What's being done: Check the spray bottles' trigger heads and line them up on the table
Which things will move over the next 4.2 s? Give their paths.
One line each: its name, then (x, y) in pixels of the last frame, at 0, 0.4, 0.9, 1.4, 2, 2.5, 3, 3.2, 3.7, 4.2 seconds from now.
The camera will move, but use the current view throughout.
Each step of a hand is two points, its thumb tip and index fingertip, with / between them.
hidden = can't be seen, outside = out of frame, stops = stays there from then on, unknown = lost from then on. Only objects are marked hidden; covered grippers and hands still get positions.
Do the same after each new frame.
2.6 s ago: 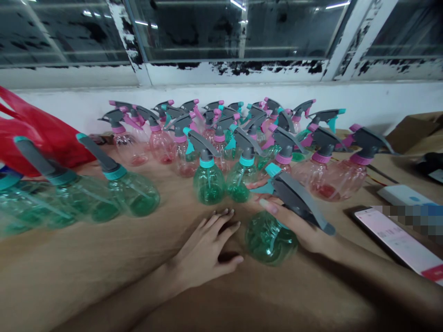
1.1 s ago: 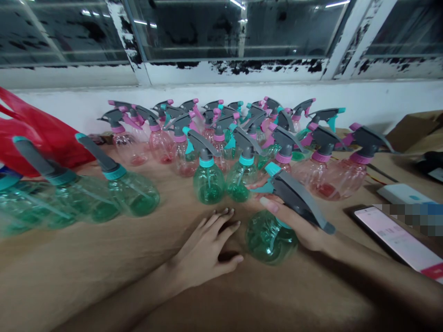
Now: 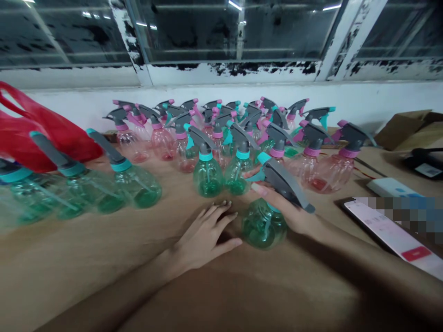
green spray bottle with grey and teal trigger: (267, 212) (247, 218) (177, 221) (175, 190) (178, 180) (169, 178) stops
green spray bottle with grey and teal trigger: (207, 169) (207, 169) (207, 169) (207, 169) (206, 172) (206, 177) (216, 210) (228, 221) (266, 222) (269, 213)
left hand: (239, 243)/(237, 217) (239, 248)/(232, 215) (181, 235)/(167, 204) (174, 196)/(158, 183) (177, 183)/(162, 172) (167, 188)/(154, 166) (218, 235)/(202, 196) (234, 248)/(220, 205) (279, 255)/(258, 200) (248, 252)/(242, 206)
right hand: (253, 191)/(253, 182) (230, 199)/(229, 184) (120, 212)/(136, 197) (174, 166)/(188, 146) (193, 147)/(206, 138) (195, 150)/(205, 143) (203, 181)/(214, 174) (223, 222)/(225, 190) (256, 200)/(255, 185) (259, 186)/(255, 179)

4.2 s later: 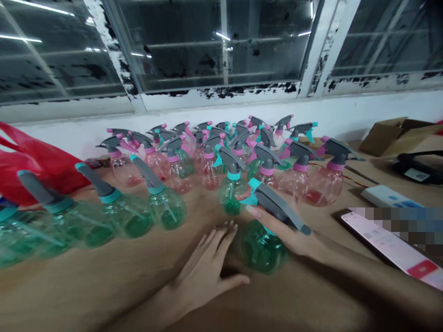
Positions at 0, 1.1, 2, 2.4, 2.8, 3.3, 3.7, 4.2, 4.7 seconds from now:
left hand: (249, 282)/(239, 228) (244, 275)/(236, 237) stops
right hand: (251, 212)/(247, 204) (251, 212)/(246, 208) (253, 212)/(248, 202) (254, 211)/(247, 203) (254, 213)/(248, 202) (254, 212)/(246, 201) (255, 208)/(257, 214) (255, 213)/(248, 201) (254, 211)/(248, 200)

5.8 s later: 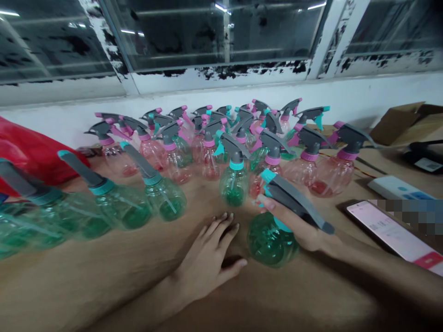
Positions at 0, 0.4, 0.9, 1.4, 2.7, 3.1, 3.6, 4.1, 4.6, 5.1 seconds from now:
right hand: (263, 201)/(266, 208) (260, 207)/(251, 195) (260, 208)/(253, 194) (260, 207)/(253, 195) (259, 207)/(251, 196) (260, 206)/(251, 194) (260, 205)/(250, 194) (261, 206)/(252, 195) (260, 201)/(264, 209) (262, 211)/(256, 195)

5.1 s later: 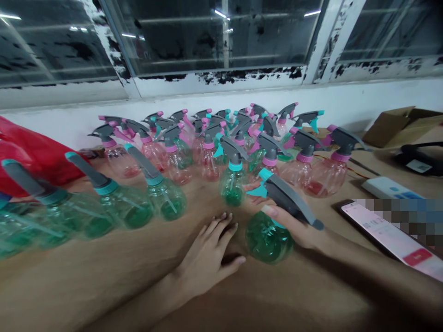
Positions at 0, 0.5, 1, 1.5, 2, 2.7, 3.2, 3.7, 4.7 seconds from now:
green spray bottle with grey and teal trigger: (273, 227) (273, 228) (272, 228) (220, 212) (201, 188) (200, 183) stops
green spray bottle with grey and teal trigger: (234, 179) (234, 179) (234, 179) (234, 179) (234, 179) (234, 179) (231, 181) (246, 192) (288, 225)
left hand: (243, 260)/(237, 226) (242, 258)/(238, 225) (241, 258)/(237, 230) (208, 278)/(206, 249) (207, 279)/(206, 251) (205, 276)/(206, 248) (206, 278)/(210, 252) (242, 268)/(226, 225) (274, 266)/(265, 210)
right hand: (259, 209)/(253, 194) (256, 217)/(257, 199) (270, 249)/(270, 206) (214, 228)/(227, 200) (192, 197)/(203, 175) (242, 188)/(245, 185) (225, 181)/(237, 170) unknown

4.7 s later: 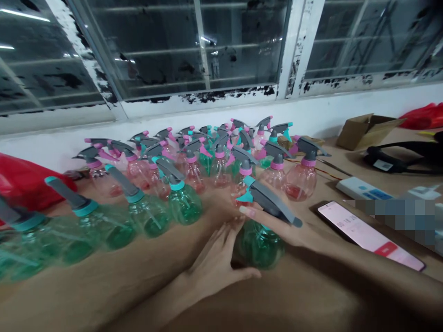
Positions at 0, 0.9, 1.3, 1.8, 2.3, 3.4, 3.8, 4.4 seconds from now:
left hand: (257, 277)/(245, 220) (240, 272)/(236, 232) stops
right hand: (244, 212)/(254, 207) (248, 211)/(252, 206) (247, 209)/(253, 209) (247, 211)/(244, 202) (247, 210)/(250, 207) (247, 210)/(250, 207) (246, 207)/(247, 208) (248, 210)/(254, 207)

